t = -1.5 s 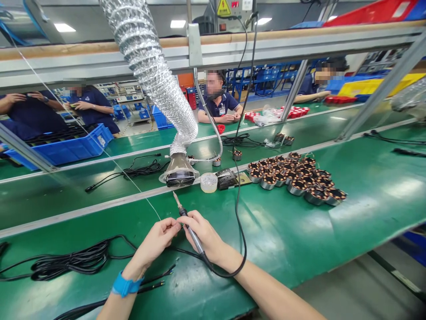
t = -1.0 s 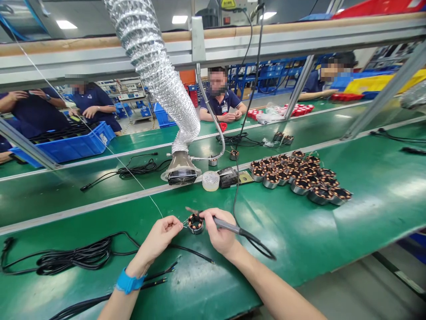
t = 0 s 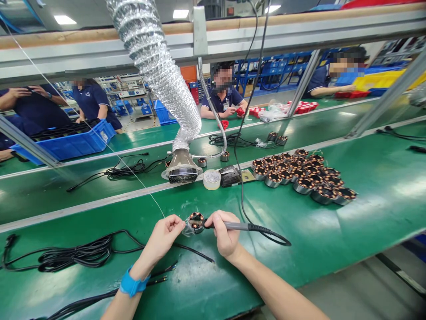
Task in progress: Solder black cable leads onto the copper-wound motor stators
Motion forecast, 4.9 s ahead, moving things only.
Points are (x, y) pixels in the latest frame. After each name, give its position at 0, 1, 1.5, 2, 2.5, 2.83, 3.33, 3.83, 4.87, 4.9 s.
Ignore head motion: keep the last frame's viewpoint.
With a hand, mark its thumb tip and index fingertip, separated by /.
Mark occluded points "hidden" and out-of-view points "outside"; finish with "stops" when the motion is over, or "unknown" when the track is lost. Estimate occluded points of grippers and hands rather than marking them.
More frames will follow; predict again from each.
soldering iron: (228, 226) (228, 224) (227, 224) (220, 225) (207, 226) (206, 226) (196, 222) (191, 222) (203, 218) (203, 219)
copper-wound motor stator: (196, 222) (196, 222) (196, 222) (196, 222) (194, 223) (193, 224) (189, 221) (184, 224) (161, 191) (161, 191)
copper-wound motor stator: (203, 162) (203, 162) (203, 162) (203, 162) (203, 162) (203, 162) (203, 162) (203, 162) (165, 168) (164, 168)
bundled black power cable: (79, 254) (78, 255) (78, 255) (78, 256) (76, 257) (75, 257) (77, 257) (70, 261) (64, 259) (64, 259)
left hand: (187, 221)/(181, 230) (188, 221)/(182, 230) (187, 221)/(182, 230) (187, 221)/(182, 231) (185, 225)/(181, 229) (188, 222)/(186, 227) (187, 219)/(186, 227) (180, 213)/(181, 221) unknown
right hand: (215, 215)/(206, 229) (215, 214)/(205, 228) (214, 213)/(205, 226) (209, 216)/(200, 223) (197, 219)/(191, 216) (198, 219)/(192, 217) (193, 223)/(183, 210) (188, 222)/(180, 214) (198, 215)/(191, 207) (198, 216)/(191, 207)

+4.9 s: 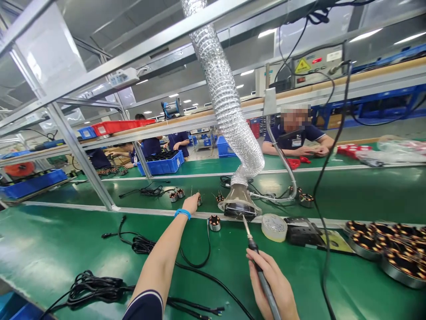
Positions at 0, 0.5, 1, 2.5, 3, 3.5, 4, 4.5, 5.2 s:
soldering iron: (260, 273) (256, 271) (260, 272) hidden hidden (303, 306) (311, 304) (295, 309) (252, 275)
copper-wound motor stator: (215, 200) (213, 200) (211, 201) hidden hidden hidden hidden hidden (258, 278)
copper-wound motor stator: (220, 198) hidden hidden hidden hidden (309, 272) (317, 279) stops
bundled black power cable: (144, 245) (144, 245) (144, 245) (144, 245) (144, 245) (147, 251) (148, 252) (159, 253) (156, 251)

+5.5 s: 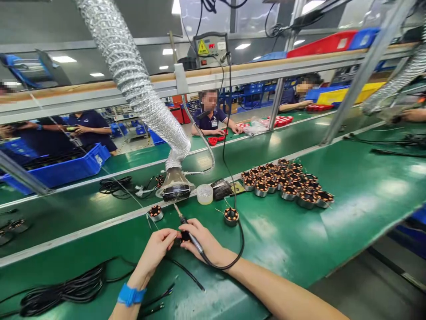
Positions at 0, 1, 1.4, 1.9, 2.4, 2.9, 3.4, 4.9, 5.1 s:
soldering iron: (192, 236) (192, 236) (192, 234) (192, 232) (194, 229) (194, 228) (192, 228) (191, 234) (200, 231)
left hand: (179, 229)/(180, 236) (179, 242)/(179, 252) (178, 233)/(181, 244) (179, 234)/(183, 242) (194, 284)/(193, 277) (180, 240)/(181, 239) (182, 238)/(184, 245) (178, 235)/(176, 244) (173, 234)/(172, 241)
right hand: (183, 245)/(179, 229) (184, 244)/(178, 229) (185, 241)/(179, 227) (184, 241)/(179, 227) (189, 241)/(181, 225) (187, 235)/(182, 223) (186, 237)/(181, 225) (185, 235)/(177, 229) (190, 226)/(184, 220)

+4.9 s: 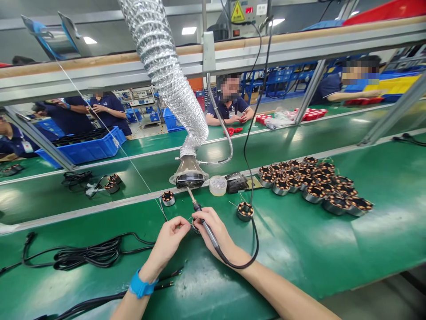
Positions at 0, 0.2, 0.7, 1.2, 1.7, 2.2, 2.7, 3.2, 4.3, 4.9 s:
soldering iron: (205, 224) (215, 222) (224, 228) (225, 227) (226, 228) (217, 226) (201, 224) (200, 227) (228, 230) (231, 223)
right hand: (199, 224)/(192, 217) (205, 216)/(199, 209) (211, 223)/(205, 229) (213, 224)/(206, 229) (213, 222)/(206, 227) (205, 221)/(198, 220) (196, 222)/(186, 210) (196, 225)/(186, 214) (211, 221)/(206, 231) (216, 215)/(210, 223)

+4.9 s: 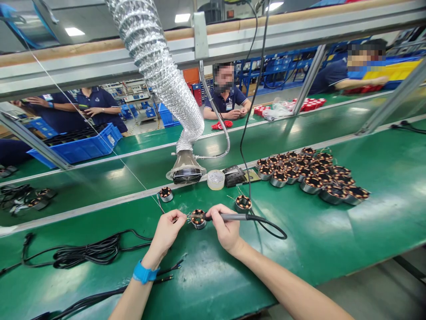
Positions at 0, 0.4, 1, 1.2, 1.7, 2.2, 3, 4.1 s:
soldering iron: (228, 217) (228, 217) (220, 221) (211, 225) (199, 222) (201, 225) (206, 221) (233, 229)
right hand: (213, 209)/(207, 218) (213, 209)/(207, 218) (207, 212)/(200, 214) (199, 217)/(192, 213) (195, 220)/(184, 209) (196, 222)/(186, 213) (198, 221)/(193, 211) (216, 221)/(211, 234)

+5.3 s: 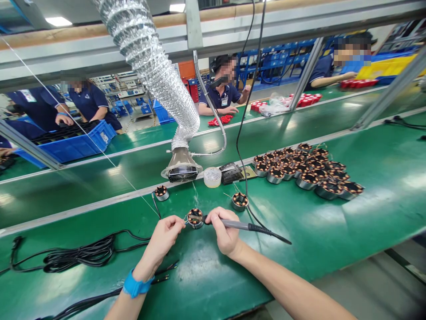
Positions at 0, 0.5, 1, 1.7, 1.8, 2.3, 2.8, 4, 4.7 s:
soldering iron: (229, 223) (221, 223) (203, 222) (203, 222) (202, 222) (199, 225) (193, 224) (208, 218) (210, 218)
copper-wound motor stator: (195, 218) (195, 218) (193, 218) (192, 218) (192, 218) (189, 218) (187, 223) (176, 206) (158, 189)
left hand: (187, 220)/(184, 228) (187, 220)/(184, 228) (186, 220)/(181, 226) (187, 217)/(185, 221) (188, 218)/(187, 221) (185, 216)/(185, 220) (188, 219)/(186, 230) (179, 211)/(175, 197) (162, 192)/(157, 186)
right hand: (214, 214)/(208, 225) (207, 212)/(201, 216) (198, 220)/(191, 209) (199, 220)/(190, 210) (198, 220)/(190, 210) (194, 223)/(186, 214) (194, 224)/(181, 214) (204, 212)/(196, 204) (206, 213)/(197, 206)

